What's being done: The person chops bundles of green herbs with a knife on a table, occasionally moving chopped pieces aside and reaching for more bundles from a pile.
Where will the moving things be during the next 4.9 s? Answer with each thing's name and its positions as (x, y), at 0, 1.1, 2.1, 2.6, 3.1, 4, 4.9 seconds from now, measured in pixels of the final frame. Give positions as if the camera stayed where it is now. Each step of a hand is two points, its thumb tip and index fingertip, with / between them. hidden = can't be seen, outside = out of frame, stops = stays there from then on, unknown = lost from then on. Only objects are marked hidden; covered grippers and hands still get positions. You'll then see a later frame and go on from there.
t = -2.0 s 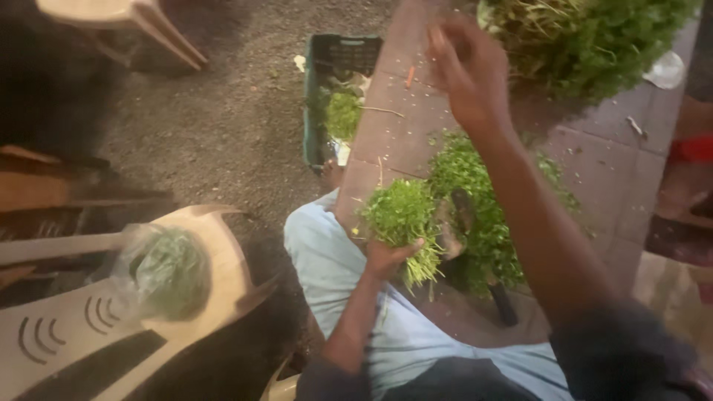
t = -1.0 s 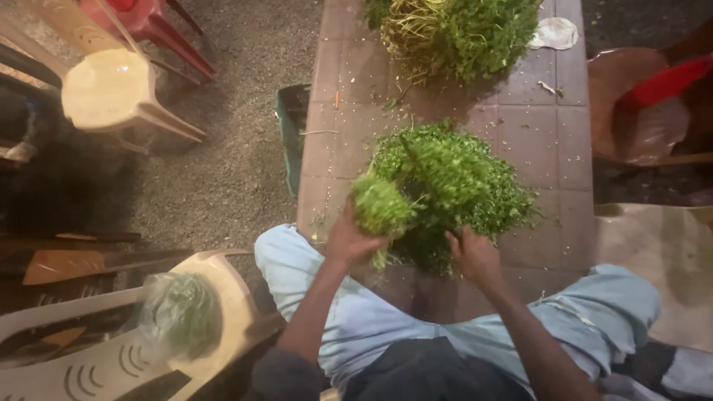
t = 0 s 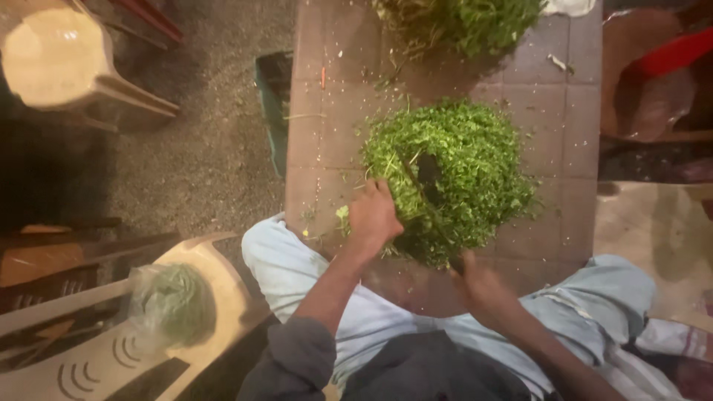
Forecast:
long knife with black handle: (428, 206) (423, 172) (421, 182) (420, 187) (421, 197) (420, 178) (404, 171)
right hand: (457, 273)/(461, 254) (448, 233)/(460, 230) (431, 234)/(443, 221) (449, 255)/(460, 247) (449, 259)/(463, 256) (443, 240)/(456, 235) (431, 231)/(440, 215)

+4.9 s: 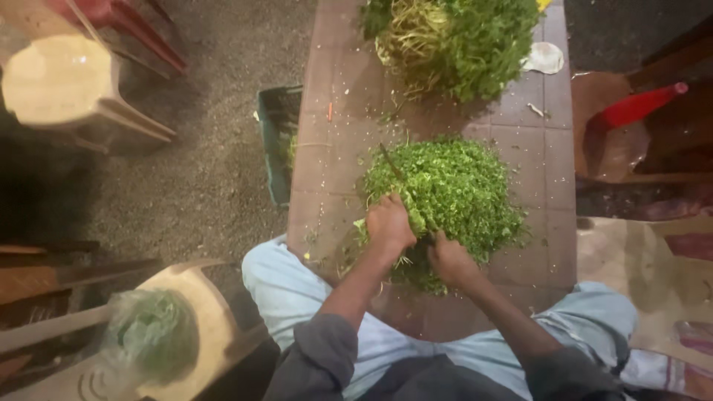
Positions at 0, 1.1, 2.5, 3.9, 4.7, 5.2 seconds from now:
long knife with black handle: (405, 189) (411, 197) (426, 198) (435, 212) (412, 198) (423, 200)
right hand: (433, 246)/(441, 232) (437, 258)/(444, 243) (449, 242)/(463, 238) (465, 271)/(477, 267) (440, 244)/(451, 238) (450, 244)/(463, 240)

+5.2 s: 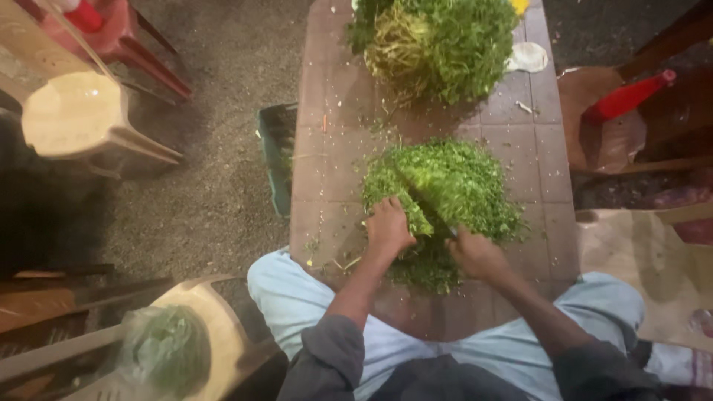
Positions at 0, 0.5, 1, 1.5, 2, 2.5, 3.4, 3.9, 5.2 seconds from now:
long knife with black handle: (421, 200) (428, 212) (424, 197) (452, 204) (457, 207) (462, 202) (451, 201) (453, 202) (461, 195)
trimmed bunch of green herb stalks: (405, 218) (405, 221) (403, 218) (378, 209) (282, 129) (284, 147) stops
few loose herb stems: hidden hidden hidden hidden (356, 196) (356, 196) (348, 176) (293, 146) hidden
left hand: (413, 239)/(392, 199) (415, 241)/(391, 197) (411, 238)/(391, 197) (390, 234)/(353, 188) (307, 141)/(243, 105) (407, 236)/(396, 209) (336, 200)/(342, 187) (288, 155)/(287, 153) (363, 167)/(360, 163)
right hand: (451, 242)/(463, 237) (461, 260)/(474, 254) (453, 243)/(465, 239) (470, 258)/(482, 256) (475, 263)/(485, 256) (477, 257)/(491, 252) (466, 259)/(483, 255) (469, 259)/(481, 252) (471, 253)/(483, 242)

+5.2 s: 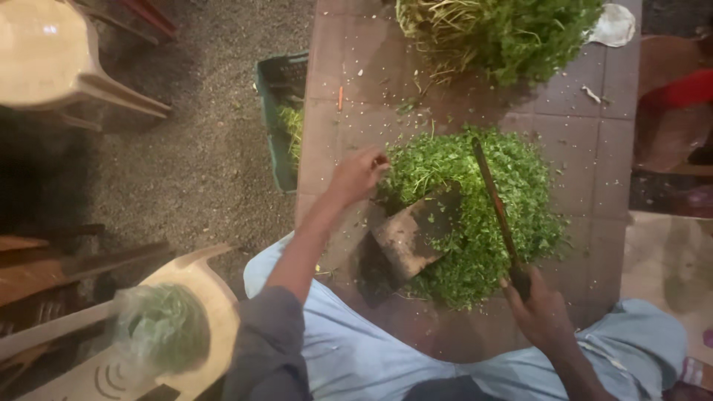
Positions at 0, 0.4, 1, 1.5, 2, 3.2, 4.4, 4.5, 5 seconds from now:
long knife with black handle: (499, 212) (496, 222) (505, 225) (499, 223) (494, 213) (521, 203) (506, 221) (503, 225) (568, 252)
left hand: (385, 168)/(381, 162) (428, 181)/(427, 169) (405, 165)/(410, 158) (358, 140)/(361, 133) (236, 57)/(236, 49) (413, 100)/(408, 85) (319, 108)/(314, 92) (406, 150)/(392, 118) (504, 224)/(504, 195)
right hand: (504, 284)/(519, 271) (501, 295)/(518, 287) (503, 297)/(520, 292) (500, 294)/(516, 285) (501, 286)/(516, 275) (517, 273)/(525, 264) (500, 296)/(510, 286) (499, 300)/(513, 289) (528, 329)/(530, 313)

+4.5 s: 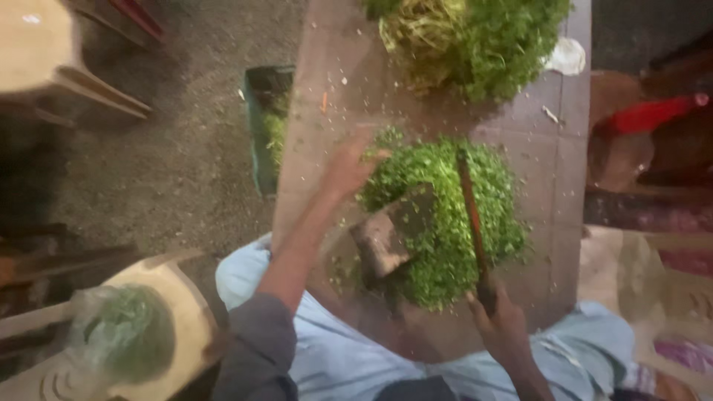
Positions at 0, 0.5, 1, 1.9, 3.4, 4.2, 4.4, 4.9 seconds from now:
long knife with black handle: (475, 226) (531, 251) (509, 245) (512, 228) stops
leafy herb bunch with pale roots: (474, 47) (474, 47) (474, 47) (483, 17) (389, 225) (392, 223) (389, 221) (385, 222)
left hand: (388, 152)/(376, 124) (476, 226)/(477, 200) (434, 267)/(416, 199) (429, 203)/(401, 192) (385, 275)/(380, 229) (405, 251)/(422, 187) (404, 245)/(408, 196) (400, 237)/(395, 214)
right hand: (470, 297)/(483, 287) (496, 325)/(498, 310) (490, 308)/(496, 303) (478, 41)/outside (372, 270)/(354, 223) (444, 241)/(428, 205) (435, 237)/(450, 206) (418, 240)/(432, 211)

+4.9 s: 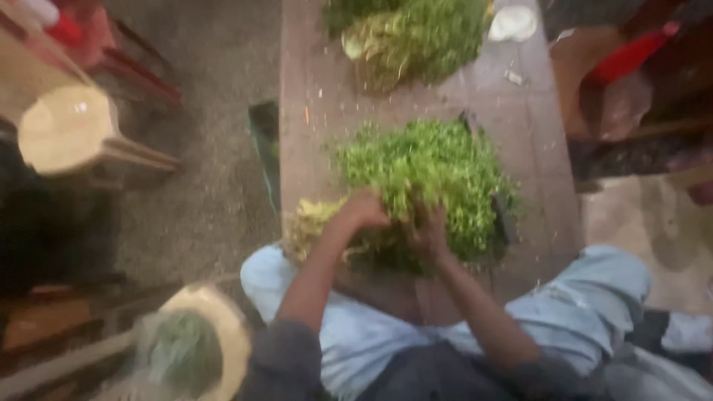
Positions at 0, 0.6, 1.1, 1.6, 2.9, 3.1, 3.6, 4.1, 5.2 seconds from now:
long knife with black handle: (490, 186) (490, 186) (490, 186) (490, 186) (490, 186) (490, 186) (490, 186) (490, 186) (510, 204)
left hand: (389, 219)/(382, 201) (397, 228)/(398, 169) (400, 220)/(396, 177) (401, 233)/(394, 186) (389, 232)/(421, 189) (386, 231)/(415, 189) (391, 236)/(414, 191) (392, 235)/(410, 192) (400, 233)/(413, 187)
right hand: (402, 216)/(410, 187) (400, 175)/(399, 163) (423, 224)/(452, 203) (403, 179)/(409, 172) (446, 168)/(431, 156) (458, 168)/(436, 156) (463, 184)/(449, 167) (428, 200)/(425, 187) (510, 215)/(510, 213)

